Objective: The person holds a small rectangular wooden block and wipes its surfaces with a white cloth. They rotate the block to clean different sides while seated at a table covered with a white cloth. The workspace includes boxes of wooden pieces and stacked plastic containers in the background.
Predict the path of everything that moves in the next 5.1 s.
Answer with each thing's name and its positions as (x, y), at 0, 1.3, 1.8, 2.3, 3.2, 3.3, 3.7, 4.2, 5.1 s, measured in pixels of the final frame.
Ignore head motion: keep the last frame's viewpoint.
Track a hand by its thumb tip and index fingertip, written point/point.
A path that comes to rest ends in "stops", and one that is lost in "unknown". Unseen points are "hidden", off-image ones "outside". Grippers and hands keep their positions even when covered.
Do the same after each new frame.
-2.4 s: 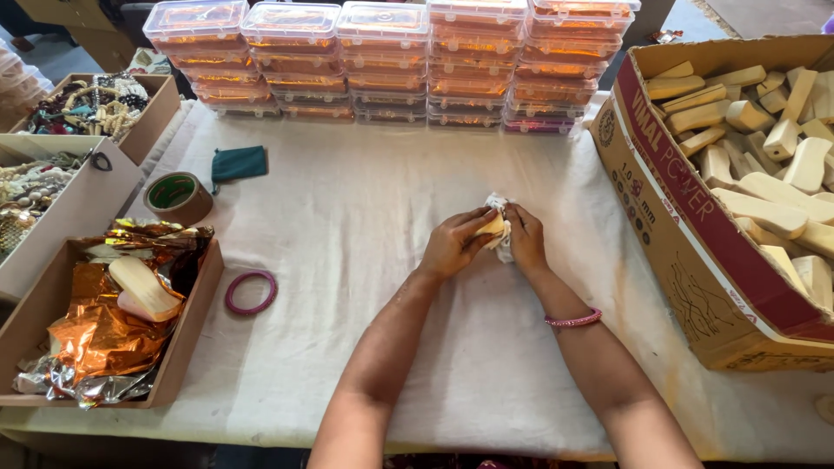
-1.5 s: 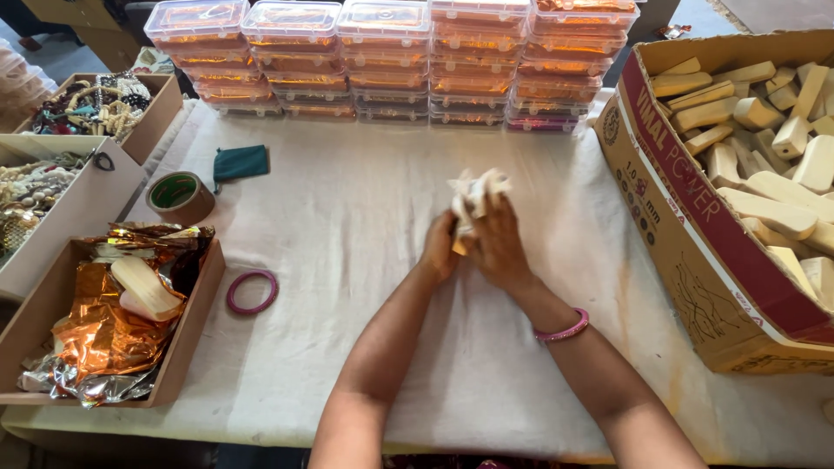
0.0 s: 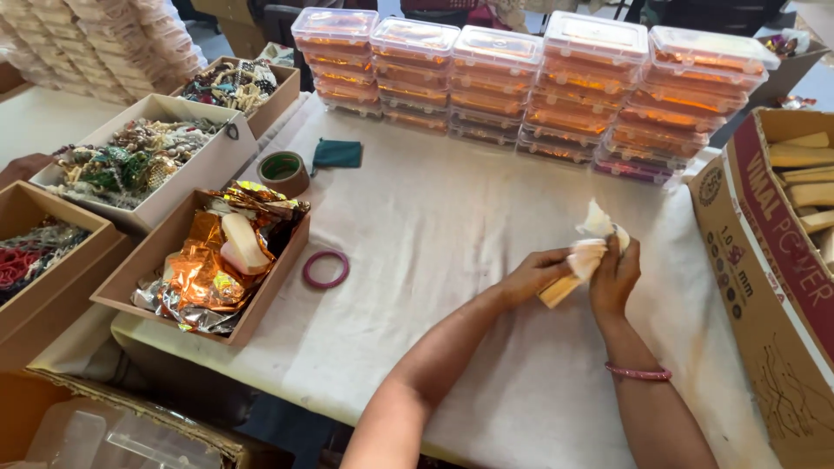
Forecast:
small rectangular wooden block: (567, 284) (518, 225) (546, 254) (573, 236) (567, 265) (570, 251) (563, 247) (564, 271) (532, 229)
white wiping cloth: (594, 241) (513, 250) (570, 224) (577, 226) (599, 253) (596, 244) (569, 254) (619, 220) (535, 252)
left hand: (568, 267)/(577, 252) (510, 216)/(531, 217) (545, 231)/(556, 220) (564, 250)/(567, 223) (571, 249)/(580, 237) (575, 260)/(575, 232) (569, 253)/(569, 228) (566, 249)/(579, 240) (521, 221)/(542, 219)
right hand: (608, 238)/(606, 231) (526, 282)/(520, 271) (567, 254)/(571, 238) (572, 260)/(584, 227) (630, 246)/(612, 237) (614, 247)/(599, 242) (581, 241)/(566, 236) (591, 243)/(615, 224) (541, 272)/(537, 249)

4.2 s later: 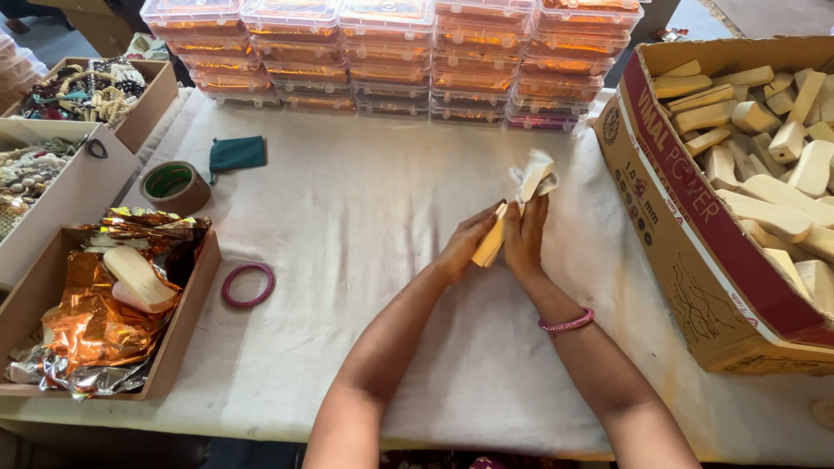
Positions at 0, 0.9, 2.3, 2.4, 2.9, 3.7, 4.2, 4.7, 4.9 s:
small rectangular wooden block: (493, 237) (456, 200) (475, 231) (484, 222) (491, 217) (493, 224) (460, 225) (476, 228) (448, 225)
white wiping cloth: (534, 177) (461, 224) (504, 190) (506, 197) (494, 205) (516, 196) (486, 191) (492, 214) (462, 207)
left hand: (491, 215)/(501, 203) (444, 194)/(464, 188) (469, 204)/(481, 195) (483, 211)/(489, 197) (490, 227)/(490, 208) (478, 202)/(498, 196) (450, 197)/(467, 187) (486, 227)/(485, 203) (448, 198)/(465, 195)
right hand: (513, 205)/(532, 181) (471, 242)/(463, 220) (498, 221)/(492, 200) (520, 215)/(513, 187) (511, 214)/(499, 198) (493, 235)/(498, 203) (468, 231)/(461, 216) (502, 210)/(492, 198) (447, 250)/(451, 212)

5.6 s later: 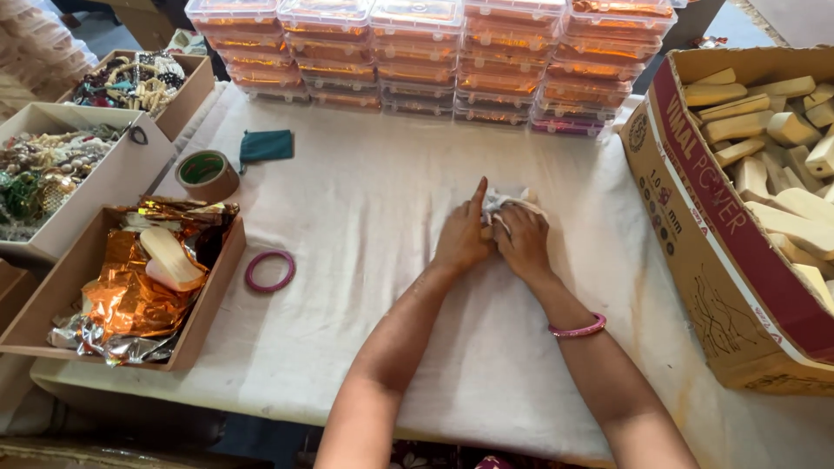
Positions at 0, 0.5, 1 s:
small rectangular wooden block: (490, 229) (458, 201) (489, 226)
white wiping cloth: (511, 206) (463, 226) (527, 208)
left hand: (497, 235)/(482, 175) (443, 190)/(451, 184) (495, 236)/(492, 213)
right hand: (496, 224)/(498, 211) (454, 262)/(448, 242) (527, 226)/(529, 204)

